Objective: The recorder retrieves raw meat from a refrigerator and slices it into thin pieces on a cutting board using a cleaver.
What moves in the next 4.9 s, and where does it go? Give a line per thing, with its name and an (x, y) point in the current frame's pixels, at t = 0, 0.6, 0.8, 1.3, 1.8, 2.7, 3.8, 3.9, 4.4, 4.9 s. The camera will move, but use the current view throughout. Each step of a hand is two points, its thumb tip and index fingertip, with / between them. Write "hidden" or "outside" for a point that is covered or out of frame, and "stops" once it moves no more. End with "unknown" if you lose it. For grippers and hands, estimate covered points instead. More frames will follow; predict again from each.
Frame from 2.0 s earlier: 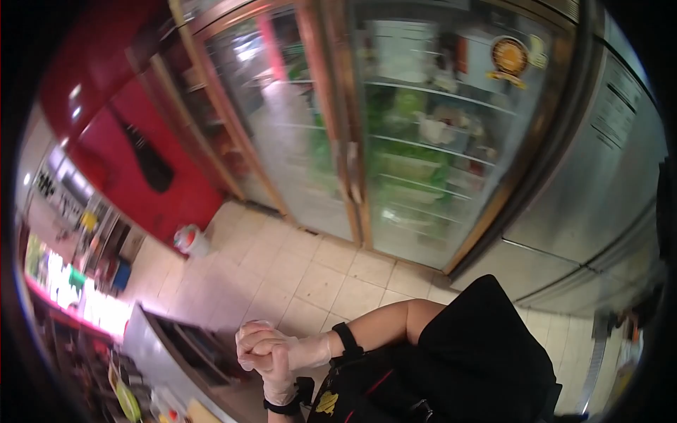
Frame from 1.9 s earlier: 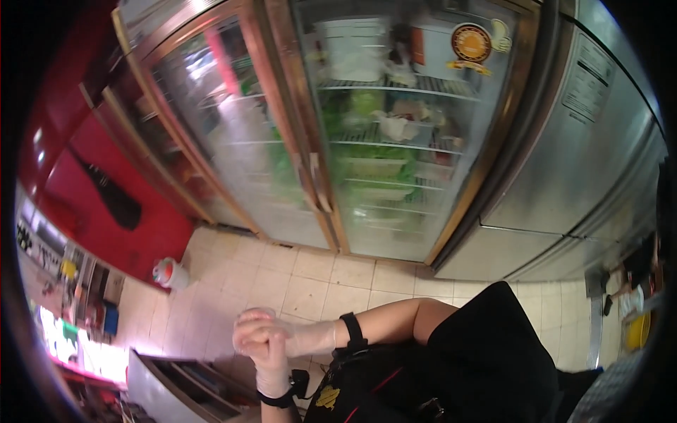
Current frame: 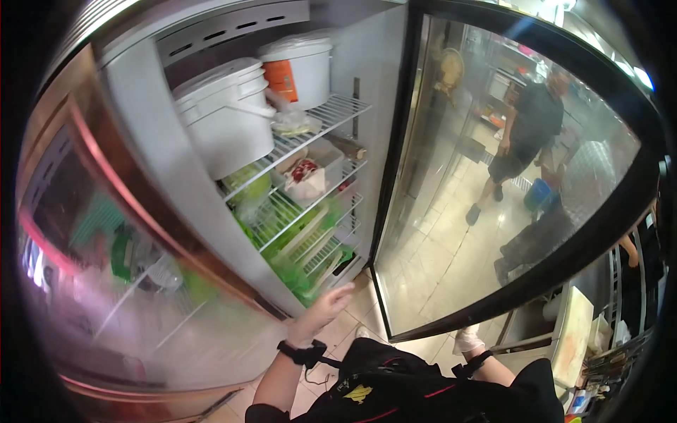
glass refrigerator door with gold emblem: (502, 180) (515, 182) (511, 190) (501, 199) (499, 202) (495, 208) (496, 207) (489, 203) (490, 198) (501, 198)
piece of raw red meat: hidden hidden hidden (338, 187) (338, 187) (337, 195) (352, 199) (340, 202) (353, 202) (358, 221)
left hand: (347, 300)/(349, 288) (347, 203)/(342, 196) (336, 207)/(335, 207) (361, 220)/(357, 224) (361, 201)/(349, 207) (324, 189)/(331, 188) (332, 188)/(344, 185) (321, 193)/(331, 192) (354, 200)/(351, 199) (360, 221)/(360, 210)
right hand: (468, 310)/(468, 306) (494, 329)/(490, 322) (497, 324)/(495, 318) (509, 319)/(494, 315) (503, 323)/(490, 319) (496, 320)/(483, 319) (482, 310)/(470, 310) (480, 313)/(468, 312) (475, 317)/(464, 316) (465, 314)/(455, 311)

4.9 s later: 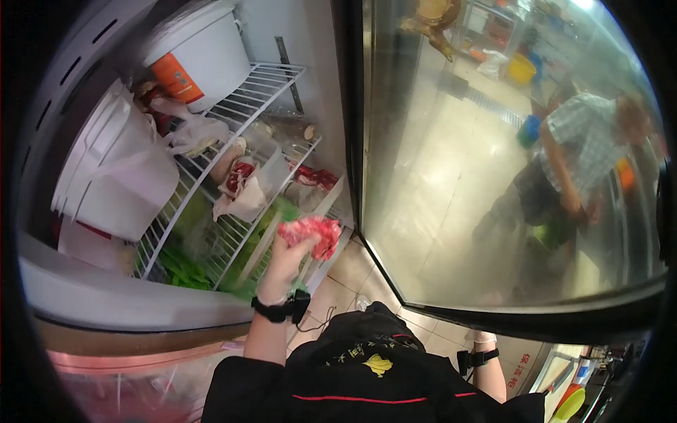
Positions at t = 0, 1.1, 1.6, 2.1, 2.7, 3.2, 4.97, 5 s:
glass refrigerator door with gold emblem: (502, 169) (257, 275) (395, 262) hidden hidden hidden hidden hidden
piece of raw red meat: (312, 235) (273, 394) (438, 393) (552, 375) (577, 320) (581, 291) (569, 296) (569, 296)
left hand: (314, 234)/(313, 218) (280, 406)/(283, 393) (446, 409)/(452, 401) (565, 378)/(561, 376) (595, 310)/(590, 312) (596, 286)/(593, 289) (565, 218)/(557, 223) (566, 219)/(559, 224)
right hand: (462, 307)/(452, 300) (306, 343)/(300, 340) (470, 394)/(465, 388) (543, 399)/(559, 390) (593, 328)/(590, 328) (600, 312)/(598, 308) (613, 368)/(612, 369) (615, 369)/(614, 370)

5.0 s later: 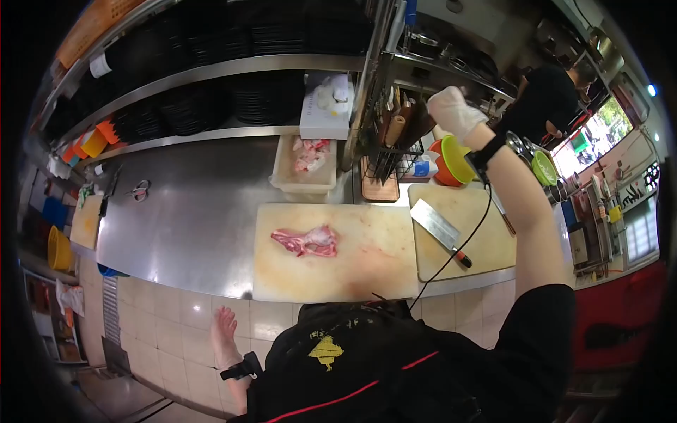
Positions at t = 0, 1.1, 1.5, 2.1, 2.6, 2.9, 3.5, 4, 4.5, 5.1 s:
piece of raw red meat: (307, 241) (311, 246) (309, 240) (290, 246) (281, 244) (281, 247) (293, 252) (293, 251) (286, 264) (285, 274)
cleaver with dark wooden handle: hidden (385, 246) (380, 244) (392, 239) (392, 239) (391, 240) (390, 240) (387, 244) (336, 259) (333, 261)
left hand: (214, 312)/(222, 307) (308, 257)/(314, 243) (312, 240)/(318, 228) (287, 226)/(302, 229) (283, 244)/(289, 237) (279, 236)/(282, 231) (298, 271)/(309, 262) (294, 273)/(300, 266) (286, 272)/(276, 262) (290, 261)/(284, 259)
right hand: (440, 115)/(442, 115) (403, 273)/(403, 280) (398, 274)/(401, 274) (406, 267)/(403, 277) (408, 269)/(409, 278) (406, 269)/(408, 278) (405, 270)/(409, 277) (395, 272)/(399, 262) (356, 284)/(358, 275) (353, 286)/(356, 279)

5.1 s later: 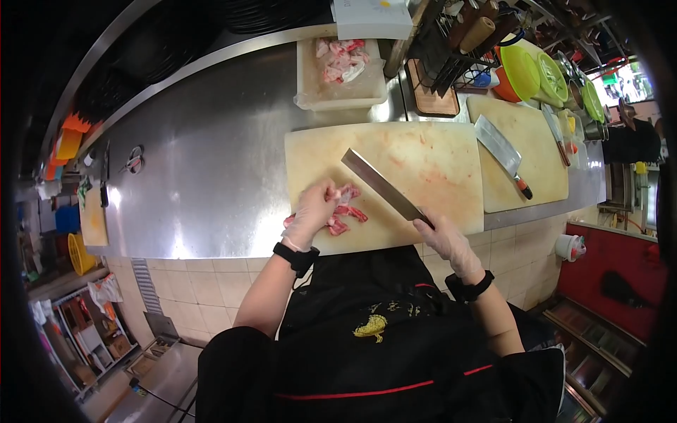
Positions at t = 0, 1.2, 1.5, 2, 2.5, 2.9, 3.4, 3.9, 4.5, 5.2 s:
cleaver with dark wooden handle: (388, 191) (339, 196) (353, 189) (348, 202) (357, 209) (344, 205) (362, 213) (347, 205) (383, 219) (366, 212)
left hand: (335, 195)/(327, 193) (345, 220)/(347, 205) (345, 217)/(348, 200) (346, 219)/(346, 198) (345, 222)/(344, 202) (343, 220)/(342, 203) (340, 218)/(342, 202) stops
right hand: (415, 224)/(416, 212) (384, 220)/(371, 201) (394, 215)/(387, 203) (399, 226)/(384, 208) (409, 238)/(393, 216) (392, 233)/(377, 211) (408, 241)/(395, 221) (398, 232)/(386, 220) (429, 249)/(424, 235) (412, 242)/(405, 224)

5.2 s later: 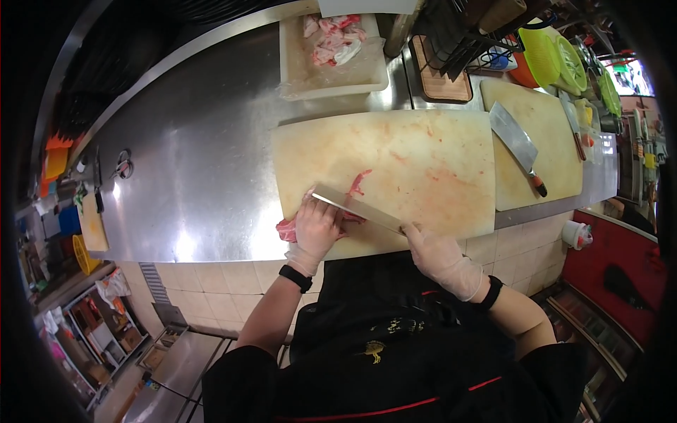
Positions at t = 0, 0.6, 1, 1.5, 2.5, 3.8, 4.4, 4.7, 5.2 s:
cleaver with dark wooden handle: (365, 211) (328, 200) (362, 210) (376, 213) (351, 211) (322, 198) (373, 207) (386, 192) (357, 206)
right hand: (415, 244)/(408, 225) (383, 231)/(371, 215) (406, 237)/(401, 227) (422, 241)/(418, 230) (404, 242)/(392, 220) (377, 228)/(365, 212) (416, 231)/(409, 218) (421, 207)/(422, 212) (407, 235)/(400, 222)

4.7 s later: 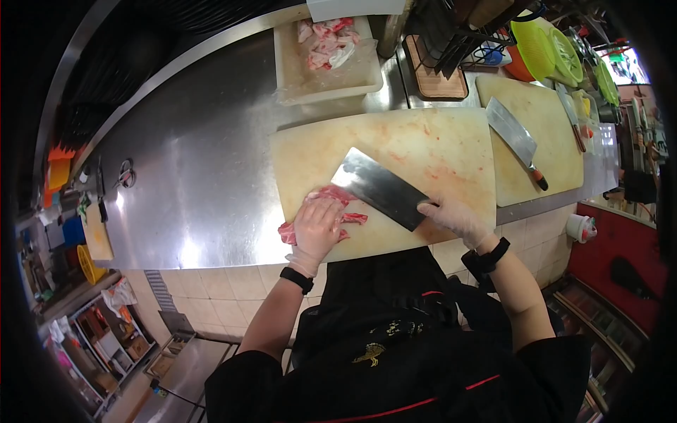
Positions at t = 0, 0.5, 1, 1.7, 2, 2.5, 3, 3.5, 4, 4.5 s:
cleaver with dark wooden handle: (386, 192) (357, 208) (368, 216) (381, 197) (354, 212) (345, 211) (355, 215) (365, 217) (403, 172) (368, 197)
right hand: (421, 206)/(423, 211) (408, 234)/(401, 222) (419, 242)/(410, 227) (414, 220)/(415, 218) (405, 242)/(396, 224) (397, 241)/(385, 224) (402, 242)/(389, 225) (409, 245)/(402, 232) (429, 194)/(429, 204) (408, 226)/(406, 217)

